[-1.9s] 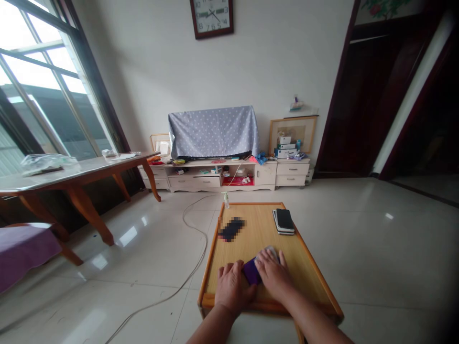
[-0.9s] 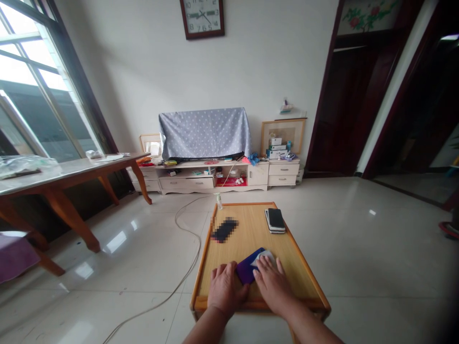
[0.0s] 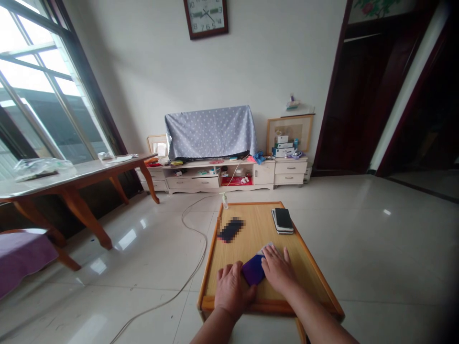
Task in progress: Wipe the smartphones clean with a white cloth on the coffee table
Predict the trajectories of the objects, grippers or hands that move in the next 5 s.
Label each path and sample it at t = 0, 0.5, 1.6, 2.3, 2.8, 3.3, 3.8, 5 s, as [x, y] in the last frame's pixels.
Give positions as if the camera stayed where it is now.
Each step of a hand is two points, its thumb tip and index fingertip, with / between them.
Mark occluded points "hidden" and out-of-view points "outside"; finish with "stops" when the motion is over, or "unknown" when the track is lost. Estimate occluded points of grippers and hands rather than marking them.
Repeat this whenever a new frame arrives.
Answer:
white cloth: [268, 249] [273, 257] [249, 264] [265, 247] [275, 259] [260, 262] [250, 255] [266, 267]
right hand: [262, 259]/[260, 249] [270, 269]/[270, 257] [247, 282]/[242, 269] [261, 256]/[259, 248] [270, 268]/[270, 259] [256, 276]/[253, 266] [251, 264]/[245, 256] [270, 276]/[264, 277]

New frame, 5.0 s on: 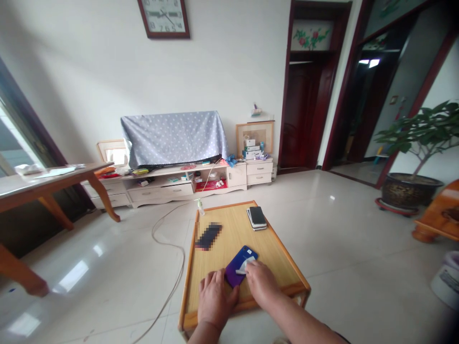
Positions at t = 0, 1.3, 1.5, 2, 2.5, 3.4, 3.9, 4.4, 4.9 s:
blue-purple smartphone: [241, 266] [238, 252] [232, 254] [235, 247] [247, 236] [259, 217] stops
white cloth: [246, 266] [262, 259] [256, 267] [250, 281] [259, 263] [264, 232] [262, 233] [264, 234] [250, 247]
left hand: [234, 287]/[227, 272] [239, 262]/[237, 271] [231, 253]/[231, 261] [237, 252]/[236, 256] [251, 241]/[250, 246] [248, 249]/[248, 249] [249, 250]/[249, 250] [249, 250]/[250, 250] [249, 256]/[252, 257]
right hand: [251, 274]/[246, 277] [264, 250]/[262, 250] [257, 258]/[256, 257] [244, 260]/[246, 264] [256, 243]/[256, 249] [266, 218]/[264, 221] [263, 219]/[262, 222] [264, 219]/[265, 224] [251, 246]/[251, 246]

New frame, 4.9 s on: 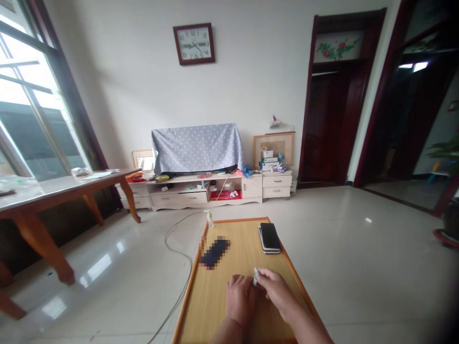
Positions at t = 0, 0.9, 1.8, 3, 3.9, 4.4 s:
dark smartphone with red edge: [214, 252] [213, 253] [241, 300] [246, 308] [247, 303] hidden
white cloth: [255, 277] [248, 294] [274, 299] [237, 320] [226, 311] [233, 301]
left hand: [253, 289]/[257, 291] [212, 264]/[202, 251] [232, 334]/[226, 300] [230, 343]/[224, 311] [219, 335]/[218, 305] unknown
right hand: [256, 277]/[256, 277] [251, 296]/[249, 300] [277, 300]/[277, 301] [233, 342]/[233, 314] [218, 331]/[216, 315] [223, 313]/[221, 302]

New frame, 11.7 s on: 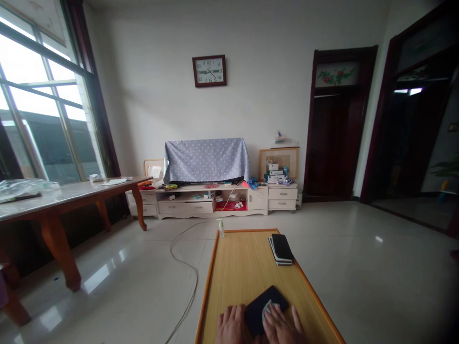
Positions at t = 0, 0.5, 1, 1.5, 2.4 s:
white cloth: hidden hidden [249, 312] [248, 308] [249, 298]
left hand: [255, 342]/[247, 314] [246, 331]/[246, 313] [244, 329]/[241, 303] [242, 320]/[245, 306] [249, 325]/[242, 300]

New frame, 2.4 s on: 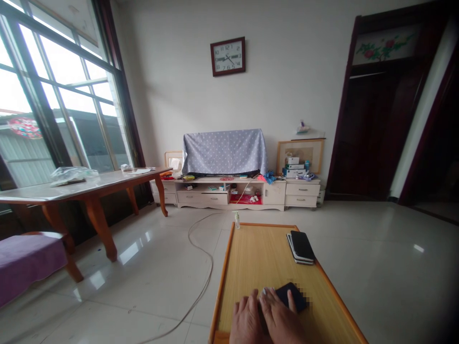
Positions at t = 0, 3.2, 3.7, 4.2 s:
left hand: [268, 319]/[260, 294] [271, 330]/[265, 307] [270, 326]/[265, 305] [264, 313]/[261, 296]

